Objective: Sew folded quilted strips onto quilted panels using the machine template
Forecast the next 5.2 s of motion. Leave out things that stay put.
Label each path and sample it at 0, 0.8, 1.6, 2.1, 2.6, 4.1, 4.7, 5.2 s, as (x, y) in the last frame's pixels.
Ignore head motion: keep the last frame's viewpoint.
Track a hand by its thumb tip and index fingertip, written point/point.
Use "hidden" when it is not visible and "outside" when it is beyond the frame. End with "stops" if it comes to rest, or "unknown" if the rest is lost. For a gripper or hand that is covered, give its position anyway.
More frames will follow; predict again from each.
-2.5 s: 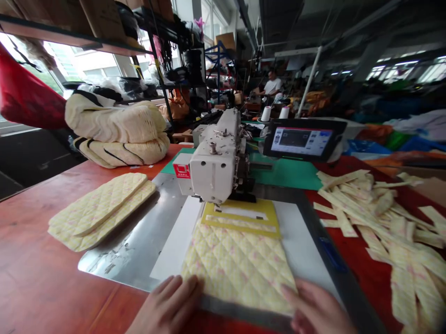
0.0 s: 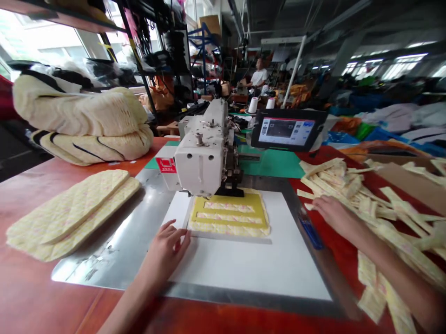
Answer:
yellow quilted strip: (326, 201) (402, 173) (249, 240) (249, 289) (220, 296) (228, 298) (237, 208) (237, 203)
left hand: (190, 235)/(191, 239) (208, 247)/(207, 253) (225, 244)/(222, 243) (230, 253)/(220, 248) (221, 241)/(220, 242) (221, 242)/(214, 245) (200, 238)/(203, 244) (187, 230)/(191, 234)
right hand: (320, 200)/(316, 205) (426, 153)/(431, 144) (286, 235)/(292, 236) (237, 257)/(239, 249) (223, 255)/(224, 252) (225, 242)/(225, 243) (217, 213)/(213, 222) (214, 210)/(203, 213)

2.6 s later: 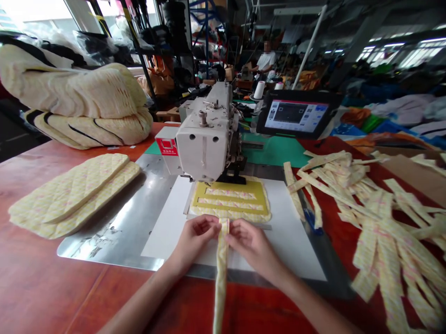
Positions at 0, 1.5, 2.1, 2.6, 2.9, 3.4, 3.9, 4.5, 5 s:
yellow quilted strip: (221, 274) (229, 276) (240, 193) (239, 189) (236, 191) (241, 191) (243, 193) (241, 189) (243, 193)
left hand: (223, 224)/(222, 225) (223, 225)/(216, 228) (202, 221)/(204, 227) (189, 213)/(193, 217) (198, 200)/(207, 196) (204, 200)/(213, 192) (205, 201)/(212, 195) (203, 199)/(208, 196) (205, 206)/(209, 203)
right hand: (224, 237)/(225, 235) (226, 225)/(227, 226) (219, 198)/(214, 206) (215, 196)/(205, 198) (211, 197)/(203, 199) (220, 200)/(208, 194) (224, 201)/(213, 193) (224, 194)/(213, 188) (227, 200)/(214, 194)

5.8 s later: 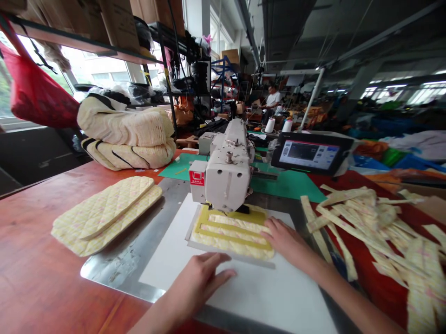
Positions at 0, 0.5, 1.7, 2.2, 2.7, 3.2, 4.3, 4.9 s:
yellow quilted strip: (241, 224) (208, 219) (205, 215) (206, 215) (207, 215) (208, 212) (207, 211) (204, 211)
left hand: (231, 273)/(233, 264) (219, 232)/(226, 227) (218, 227)/(215, 229) (219, 227)/(217, 228) (221, 227)/(219, 229) (232, 232)/(235, 230) (222, 231)/(230, 227) (218, 229)/(226, 223)
right hand: (264, 230)/(263, 231) (229, 221)/(228, 232) (223, 223)/(220, 226) (222, 224)/(220, 228) (226, 224)/(223, 229) (253, 210)/(248, 216) (238, 225)/(231, 223) (235, 228)/(224, 219)

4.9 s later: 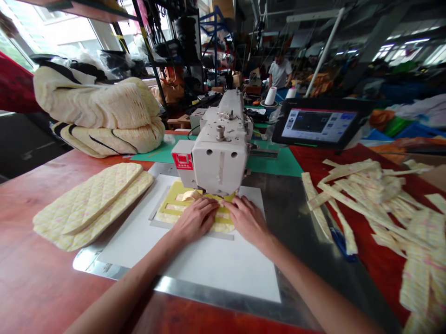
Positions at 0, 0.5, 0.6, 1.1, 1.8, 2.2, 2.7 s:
yellow quilted strip: (199, 197) (199, 196) (198, 196) (203, 195) (198, 198) (204, 199) (214, 202)
left hand: (214, 213)/(223, 207) (213, 214)/(223, 207) (214, 214)/(223, 207) (219, 216)/(224, 206) (213, 217)/(217, 209) (219, 220)/(225, 212) (190, 256)/(196, 258)
right hand: (232, 211)/(221, 203) (235, 210)/(222, 207) (235, 210)/(222, 207) (241, 209)/(229, 205) (234, 213)/(223, 211) (241, 216)/(230, 213) (260, 217)/(260, 218)

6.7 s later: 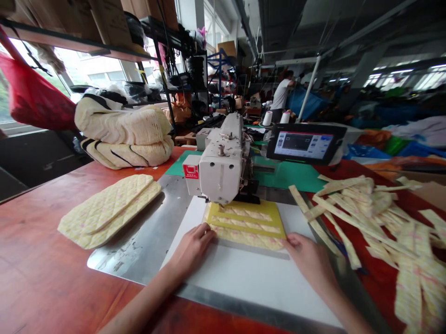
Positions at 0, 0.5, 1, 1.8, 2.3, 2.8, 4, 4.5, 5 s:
yellow quilted strip: hidden hidden hidden (325, 202) (338, 206) (401, 181) (245, 306) (251, 306) (250, 304)
left hand: (212, 237)/(215, 238) (217, 237)/(219, 240) (212, 243)/(215, 240) (212, 244)/(213, 241) (216, 244)/(216, 245) (221, 268)/(231, 248) (241, 253)/(238, 255) (241, 255)/(237, 256) (239, 252)/(233, 251)
right hand: (282, 239)/(285, 245) (286, 238)/(290, 245) (292, 242)/(295, 246) (287, 244)/(289, 250) (316, 217)/(312, 210) (432, 173)/(416, 165) (240, 253)/(242, 254) (243, 254)/(241, 257) (242, 247)/(242, 255)

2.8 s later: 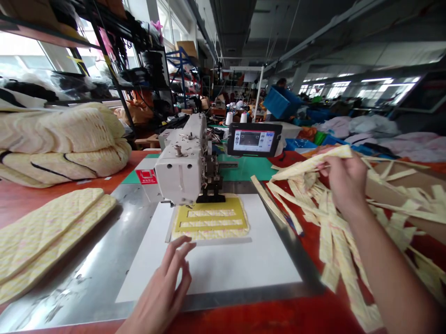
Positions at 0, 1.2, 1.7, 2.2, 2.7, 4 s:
yellow quilted strip: (311, 163) (208, 297) (214, 295) (212, 293) (236, 269) (214, 213)
left hand: (187, 269)/(196, 246) (207, 248)/(205, 251) (207, 250)/(204, 252) (204, 248)/(200, 248) (201, 245)/(200, 245) (187, 223)/(194, 214)
right hand: (326, 156)/(318, 152) (207, 248)/(209, 249) (210, 249)/(208, 252) (207, 243)/(209, 250) (212, 225)/(214, 227) (199, 220)/(184, 219)

